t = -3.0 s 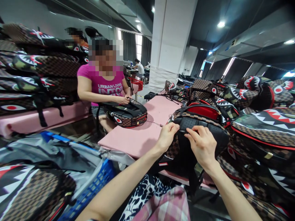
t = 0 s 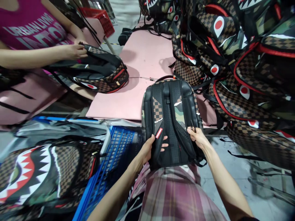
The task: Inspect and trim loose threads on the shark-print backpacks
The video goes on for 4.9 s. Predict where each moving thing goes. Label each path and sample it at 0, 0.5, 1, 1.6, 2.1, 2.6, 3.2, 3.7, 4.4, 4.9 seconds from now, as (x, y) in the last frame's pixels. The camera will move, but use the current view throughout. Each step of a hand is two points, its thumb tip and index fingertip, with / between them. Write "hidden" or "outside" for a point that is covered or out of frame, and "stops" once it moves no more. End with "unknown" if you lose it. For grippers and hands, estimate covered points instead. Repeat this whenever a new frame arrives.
checkered shark-print backpack: (171, 123) (171, 123) (172, 123) (170, 124) (168, 126) (168, 128) (165, 136) (168, 126) (169, 112) (169, 111)
small metal thread snips: (193, 128) (194, 128) (196, 127) (194, 125) (193, 134) (194, 135) (209, 135) (204, 107) (183, 69) (189, 72)
left hand: (155, 135)/(164, 136) (153, 132)/(164, 133) (152, 127)/(164, 129) (152, 130)/(161, 130) (140, 144)/(154, 146) (142, 144)/(155, 143) (131, 114)/(136, 115) (145, 100)/(137, 90) (154, 72)/(149, 73) unknown
right hand: (187, 130)/(189, 132) (188, 128)/(190, 130) (188, 127)/(191, 129) (187, 126)/(189, 126) (188, 136)/(189, 130) (189, 138)/(191, 132) (198, 137)/(199, 138) (197, 107)/(199, 101) (182, 73)/(184, 67) (186, 72)/(187, 73)

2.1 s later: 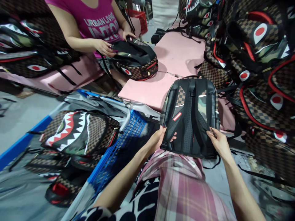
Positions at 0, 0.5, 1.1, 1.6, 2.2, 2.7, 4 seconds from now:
checkered shark-print backpack: (190, 118) (190, 119) (193, 120) (190, 118) (191, 107) (189, 107) (199, 98)
small metal thread snips: (212, 131) (212, 133) (235, 130) (229, 108) (213, 71) (217, 75) (232, 86)
left hand: (165, 126)/(175, 132) (166, 126)/(176, 129) (170, 95)/(173, 98) (174, 91)/(169, 81) (185, 69)/(179, 70) unknown
right hand: (207, 132)/(207, 128) (208, 134)/(209, 130) (224, 128)/(222, 132) (222, 107)/(224, 102) (211, 74)/(214, 69) (214, 75)/(214, 76) (224, 90)/(219, 91)

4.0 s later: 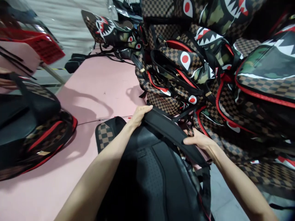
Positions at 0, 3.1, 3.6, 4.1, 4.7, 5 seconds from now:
checkered shark-print backpack: (154, 175) (154, 215) outside outside outside outside
small metal thread snips: (190, 131) (209, 175) (214, 175) (220, 175) (218, 175) (196, 172)
left hand: (153, 107)/(151, 113) outside unknown
right hand: (184, 144)/(178, 139) (201, 177)/(204, 170) (209, 181)/(212, 186) (211, 183)/(210, 180) (209, 188)/(209, 182) (209, 171)/(213, 176)

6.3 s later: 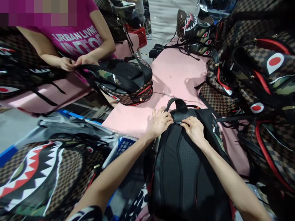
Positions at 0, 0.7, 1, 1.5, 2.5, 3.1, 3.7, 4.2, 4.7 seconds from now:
checkered shark-print backpack: (185, 163) (185, 162) (185, 162) (186, 164) (187, 163) (192, 172) (194, 183) (200, 187) (201, 185)
small metal thread snips: (181, 123) (179, 124) (178, 124) (179, 124) (179, 122) (211, 127) (202, 157) (212, 174) (212, 169)
left hand: (172, 121)/(172, 122) (171, 120)/(171, 122) (171, 120)/(172, 122) (171, 120)/(172, 122) (172, 120)/(172, 122) (180, 133)/(183, 128) (198, 138)/(191, 137) (197, 149)/(199, 142) (205, 146)/(205, 146)
right hand: (181, 124)/(182, 122) (180, 125)/(180, 123) (178, 124)/(178, 123) (179, 124)/(178, 122) (178, 124)/(178, 123) (204, 124)/(200, 126) (207, 153)/(207, 153) (210, 164)/(213, 167) (212, 162)/(212, 161)

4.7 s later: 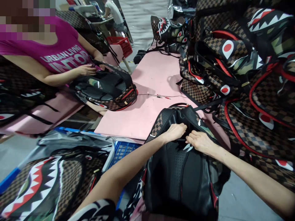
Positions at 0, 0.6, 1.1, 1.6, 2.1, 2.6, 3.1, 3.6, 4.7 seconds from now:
checkered shark-print backpack: (181, 163) (181, 162) (180, 159) (179, 159) (178, 156) (179, 161) (178, 159) (176, 157) (175, 156)
small metal thread snips: (188, 147) (193, 123) (191, 123) (184, 126) (184, 126) (188, 132) (185, 129) hidden hidden
left hand: (184, 130)/(184, 131) (183, 133)/(185, 130) (177, 129)/(179, 131) (177, 129)/(179, 131) (178, 136)/(177, 138) (173, 148)/(176, 145) (171, 145)/(174, 142) (171, 143)/(175, 141) (171, 142)/(174, 140)
right hand: (186, 141)/(189, 141) (190, 126)/(194, 119) (192, 125)/(192, 122) (184, 128)/(184, 127) (186, 126)/(185, 126) (190, 132)/(188, 132) (187, 130)/(186, 130) (184, 128)/(182, 127) (186, 127)/(185, 128)

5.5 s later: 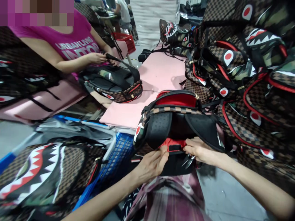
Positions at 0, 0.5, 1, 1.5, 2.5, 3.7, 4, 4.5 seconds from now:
checkered shark-print backpack: (177, 134) (176, 144) (173, 141) (175, 142) (179, 143) (176, 142) (174, 140) (178, 138)
small metal thread snips: hidden (179, 158) (172, 157) (175, 155) (179, 149) (176, 150) (173, 148) (177, 142)
left hand: (164, 158)/(169, 153) (164, 176)/(168, 168) (163, 171)/(167, 166) (163, 171)/(168, 166) (167, 152)/(170, 146) (166, 145)/(167, 142) (164, 144)/(166, 141) (166, 149)/(169, 145)

